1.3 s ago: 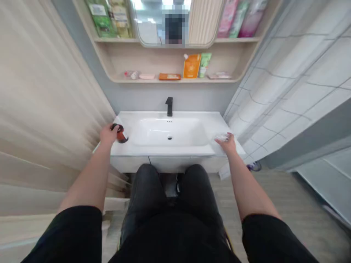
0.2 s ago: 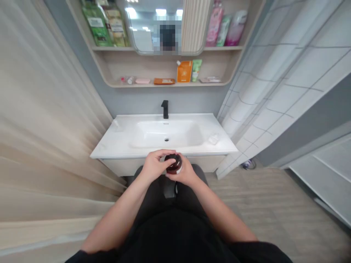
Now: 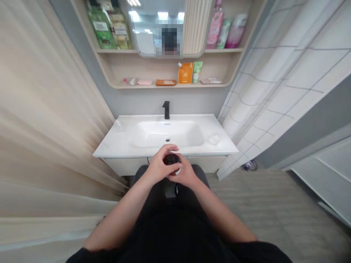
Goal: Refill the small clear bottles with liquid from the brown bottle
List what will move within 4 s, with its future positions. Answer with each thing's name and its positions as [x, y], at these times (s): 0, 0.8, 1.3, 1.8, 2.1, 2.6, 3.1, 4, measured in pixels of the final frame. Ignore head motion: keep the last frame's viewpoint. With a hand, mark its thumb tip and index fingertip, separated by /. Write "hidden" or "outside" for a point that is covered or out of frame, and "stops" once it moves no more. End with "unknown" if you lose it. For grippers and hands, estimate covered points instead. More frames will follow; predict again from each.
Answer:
brown bottle: [173, 164] [172, 169] [175, 165] [178, 158] [179, 157] [178, 157] [169, 155] [141, 144]
black bottle cap: [171, 158] [167, 158] [127, 150] [111, 148] stops
left hand: [179, 164]/[175, 149] [171, 160]/[167, 154] [130, 151]/[127, 147] [114, 148]/[112, 150] [117, 148]/[115, 150] [129, 145]/[123, 140] [178, 162]/[172, 150] [147, 145]/[140, 140]
right hand: [167, 174]/[170, 156] [165, 179]/[168, 160] [169, 174]/[172, 158] [172, 166]/[176, 152] [172, 164]/[177, 151] [171, 165]/[176, 151] [163, 168]/[174, 142] [210, 141]/[220, 135]

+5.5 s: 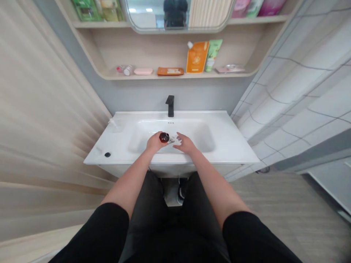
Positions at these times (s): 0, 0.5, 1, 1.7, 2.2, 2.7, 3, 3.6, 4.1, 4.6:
left hand: [167, 143]/[164, 135] [168, 144]/[166, 135] [165, 142]/[164, 133] [164, 139]/[165, 132] stops

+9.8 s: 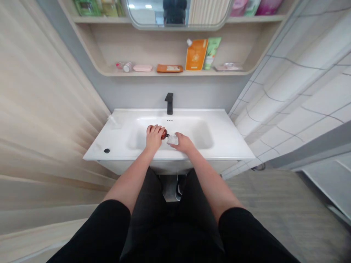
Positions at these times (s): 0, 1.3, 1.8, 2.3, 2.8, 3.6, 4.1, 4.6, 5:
brown bottle: [159, 132] [159, 132] [160, 133] [121, 128] [111, 133] stops
small clear square bottle: [173, 140] [173, 140] [173, 139] [173, 139] [177, 139] [189, 164] [191, 165] [189, 169] [181, 178]
white pump top: [99, 148] [99, 148] [99, 148] [99, 148] hidden hidden [97, 149] [86, 155] [150, 201]
left hand: [161, 135]/[165, 128] [161, 136]/[166, 128] [165, 136]/[159, 127] [128, 127]/[114, 122] [106, 132]/[93, 126] [103, 151]/[102, 143] [95, 153]/[99, 148] [92, 154]/[88, 149] [146, 180]/[151, 172]
right hand: [171, 144]/[174, 134] [171, 145]/[175, 134] [171, 144]/[175, 134] [172, 143]/[176, 133] [175, 143]/[179, 133] [187, 170]/[192, 157] [188, 172]/[194, 158] [186, 177]/[192, 161] [178, 189]/[184, 168]

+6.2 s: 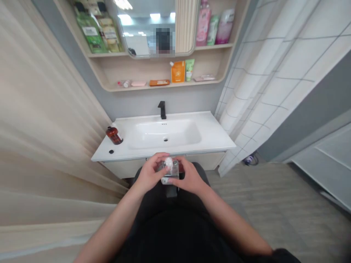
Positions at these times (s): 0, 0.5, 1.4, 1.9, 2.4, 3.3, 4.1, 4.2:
small clear square bottle: [171, 172] [171, 171] [170, 171] [169, 174] [169, 173] [173, 176] [200, 141] [213, 133]
white pump top: [168, 162] [169, 163] [167, 163] [167, 166] [167, 165] [171, 166] [203, 138] [217, 131]
left hand: [168, 167]/[168, 156] [168, 167]/[168, 152] [169, 167]/[169, 155] [163, 168]/[165, 153] [165, 172]/[165, 154] [172, 169]/[171, 157] [145, 145]/[140, 152] [146, 144]/[140, 150]
right hand: [167, 181]/[171, 162] [168, 180]/[171, 160] [166, 181]/[171, 161] [166, 185]/[170, 163] [166, 185]/[170, 162] [172, 184]/[171, 161] [197, 144]/[204, 137] [209, 134]/[219, 132]

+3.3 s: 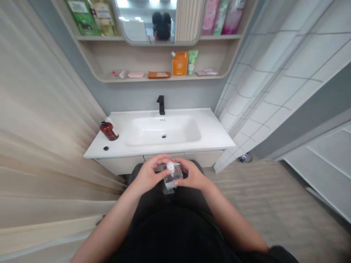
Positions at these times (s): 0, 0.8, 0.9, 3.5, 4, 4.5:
small clear square bottle: [173, 178] [201, 140] [214, 131] [214, 129] stops
white pump top: [171, 167] [203, 136] [218, 130] stops
small clear bottle with pump: [112, 123] [112, 123] [112, 123] [173, 139] [171, 141] [170, 142]
left hand: [172, 171]/[171, 157] [143, 142]/[137, 149] [143, 140]/[137, 146] [172, 133]/[173, 134] [173, 134]/[167, 134] [173, 135]/[169, 134]
right hand: [172, 186]/[170, 161] [197, 142]/[205, 136] [209, 132]/[220, 130] [169, 146]/[169, 132] [170, 148]/[171, 139] unknown

